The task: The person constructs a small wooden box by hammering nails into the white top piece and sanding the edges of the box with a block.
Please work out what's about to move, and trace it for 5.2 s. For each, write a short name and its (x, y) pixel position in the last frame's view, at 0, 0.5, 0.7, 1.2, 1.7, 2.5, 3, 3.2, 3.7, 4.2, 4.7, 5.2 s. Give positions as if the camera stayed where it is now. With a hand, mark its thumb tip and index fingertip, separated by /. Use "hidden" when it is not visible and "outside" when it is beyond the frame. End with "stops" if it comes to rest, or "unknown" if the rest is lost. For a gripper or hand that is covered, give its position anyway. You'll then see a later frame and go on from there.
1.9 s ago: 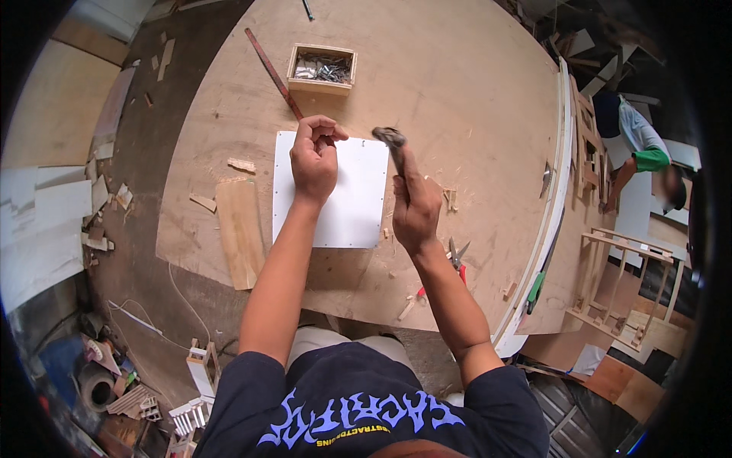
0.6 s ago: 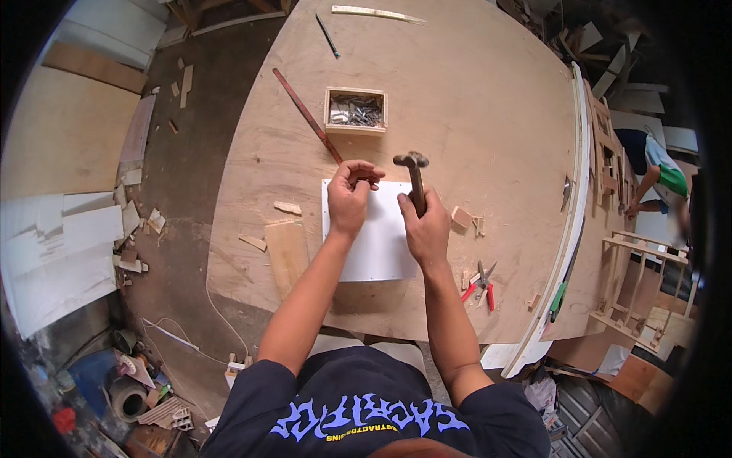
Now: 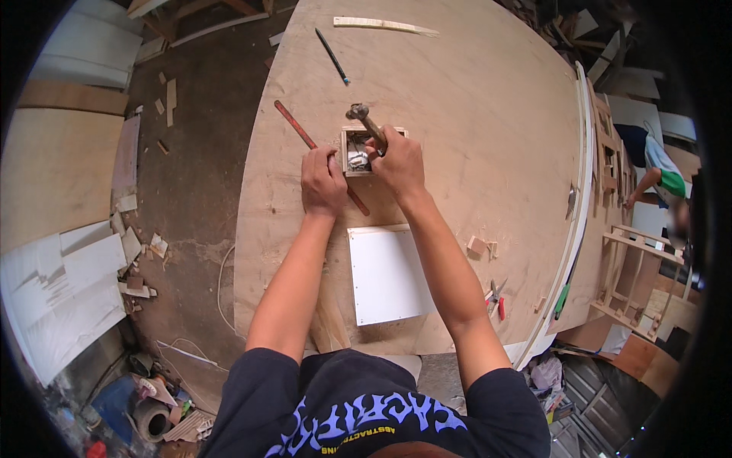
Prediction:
ball-peen hammer with wooden handle: (375, 133) (365, 138) (382, 133) (384, 140) (370, 142) (393, 136) (428, 232) (416, 255) (420, 265) (435, 276) (435, 271) (413, 244)
small metal nail: hidden hidden hidden hidden hidden hidden (396, 237) (385, 267) (389, 274) (378, 227) stops
left hand: (329, 158)/(332, 149) (333, 165)/(336, 151) (333, 165)/(336, 151) (333, 163)/(336, 150) (333, 163)/(336, 150) (334, 161)/(337, 150) (324, 191)/(331, 179) (364, 266)/(371, 258) (383, 276)/(389, 271) (373, 228)/(377, 220) (372, 227)/(376, 220) (374, 224)/(366, 216)
right hand: (370, 144)/(378, 142) (363, 152)/(373, 145) (368, 151)/(377, 144) (376, 153)/(382, 149) (374, 159)/(377, 149) (376, 159)/(384, 150) (399, 239)/(408, 238) (389, 267)/(398, 266) (401, 277)/(408, 274) (417, 280)/(421, 283) (424, 272)/(421, 276) (412, 252)/(410, 225)

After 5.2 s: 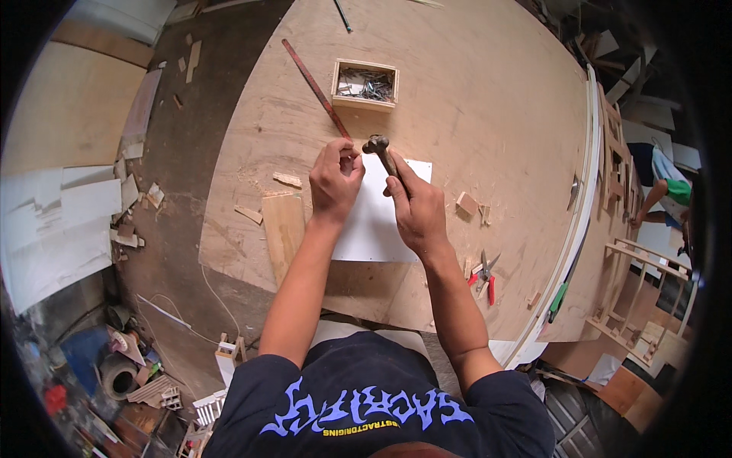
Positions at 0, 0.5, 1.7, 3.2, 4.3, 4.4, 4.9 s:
ball-peen hammer with wooden handle: (392, 171) (385, 164) (383, 173) (385, 172) (419, 216) (431, 232) (440, 237)
wooden box with white panel: (375, 211) (375, 211) (375, 211) (375, 211) (378, 208) (379, 206) (391, 219)
left hand: (357, 155)/(348, 142) (360, 156)/(347, 144) (366, 187)/(336, 154) unknown
right hand: (390, 178)/(391, 151) (387, 178)/(388, 146) (387, 183)/(389, 150) (385, 183)/(388, 148) (407, 218)/(426, 204) (411, 227)/(429, 219) (421, 237)/(432, 224)

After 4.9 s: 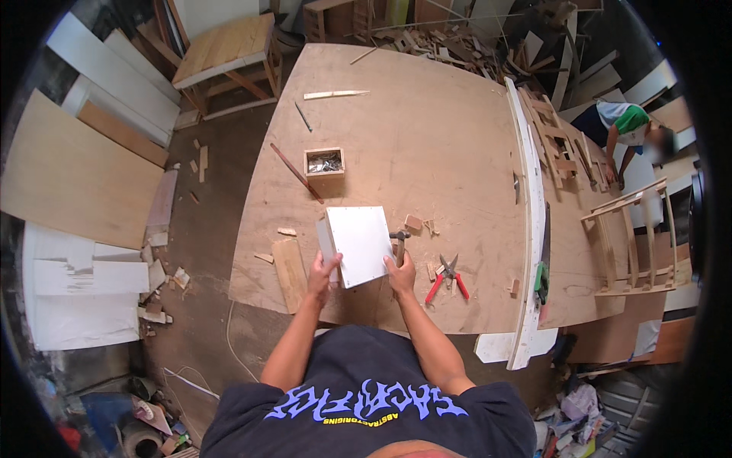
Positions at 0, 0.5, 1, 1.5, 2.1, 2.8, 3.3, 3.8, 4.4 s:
ball-peen hammer with wooden handle: (400, 254) (406, 277) (399, 280) (390, 289) (377, 292) (413, 295) stops
wooden box with white panel: (356, 245) (350, 275) (321, 255) (329, 248) (348, 256) (361, 258) (360, 258) (362, 260) (343, 254)
left hand: (340, 255)/(331, 240) (359, 288)/(335, 268) (326, 283)/(312, 249) (327, 266)/(321, 244) (344, 284)/(343, 263) (358, 286)/(365, 274) (357, 297)/(345, 275) (360, 308)/(332, 289) (324, 278)/(306, 262)
right hand: (385, 257)/(394, 248) (392, 279)/(392, 270) (391, 283)/(398, 275) (388, 293)/(397, 284) (368, 283)/(374, 281) (404, 287)/(404, 283) (408, 295)/(413, 281) (393, 291)/(401, 270) (368, 292)/(374, 273)

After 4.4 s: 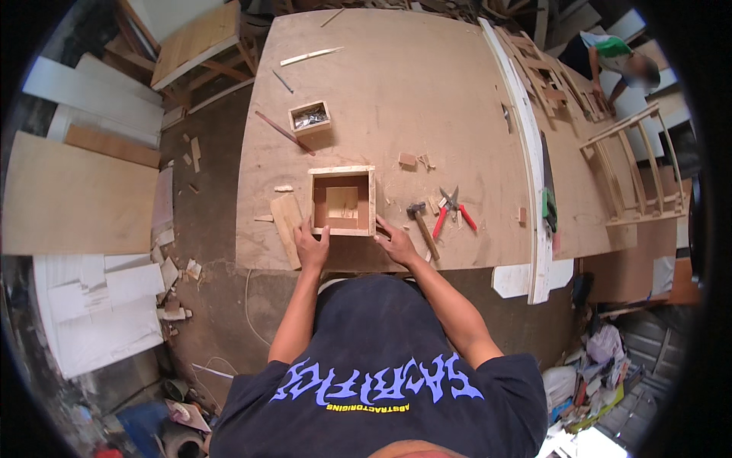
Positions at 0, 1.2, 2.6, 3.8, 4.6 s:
flat wooden sanding block: (289, 230) (291, 223) (381, 208) (382, 226) (382, 198)
left hand: (327, 230)/(307, 217) (311, 230)/(267, 209) (344, 200)/(332, 171) unknown
right hand: (373, 237)/(376, 218) (361, 227)/(380, 203) (364, 205)/(376, 185) (366, 218)/(377, 199) (365, 198)/(377, 181)

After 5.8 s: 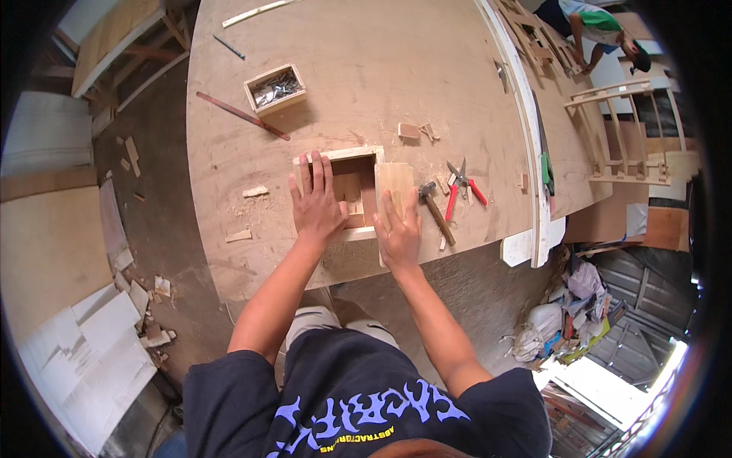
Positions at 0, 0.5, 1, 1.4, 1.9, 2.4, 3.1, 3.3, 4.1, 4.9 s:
flat wooden sanding block: (397, 211) (397, 193) (392, 161) (393, 166) (392, 157) (395, 175) (393, 156) (395, 192) (392, 157) (392, 152)
right hand: (375, 206)/(384, 181) (373, 194)/(382, 168) (370, 170)/(380, 145) (372, 172)/(382, 149) (372, 165)/(380, 142) (376, 179)/(382, 156) (372, 161)/(381, 138) (374, 192)/(382, 167) (371, 165)/(380, 143) (373, 156)/(379, 135)

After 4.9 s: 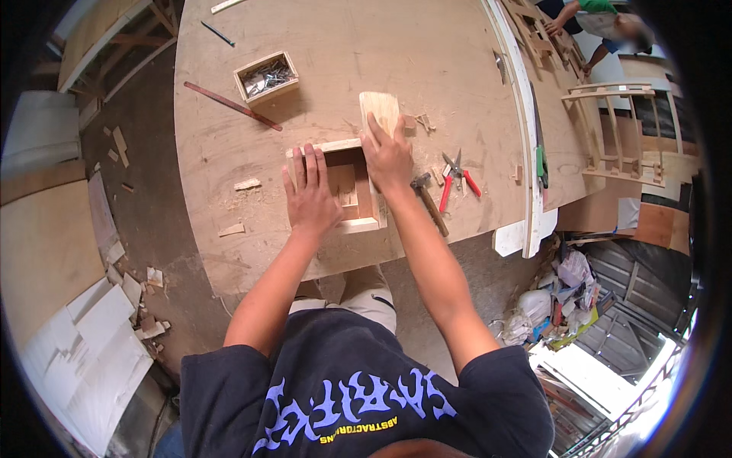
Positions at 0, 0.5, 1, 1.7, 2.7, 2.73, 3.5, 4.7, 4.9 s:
flat wooden sanding block: (384, 141) (387, 186) (387, 205) (386, 138) (386, 137) (384, 146) (375, 152) (393, 191) (380, 139)
right hand: (365, 146)/(371, 123) (367, 183)/(373, 160) (367, 195)/(373, 171) (368, 145)/(375, 120) (364, 144)/(372, 120) (364, 149)/(373, 126) (357, 157)/(362, 133) (371, 185)/(379, 158) (362, 145)/(368, 119)

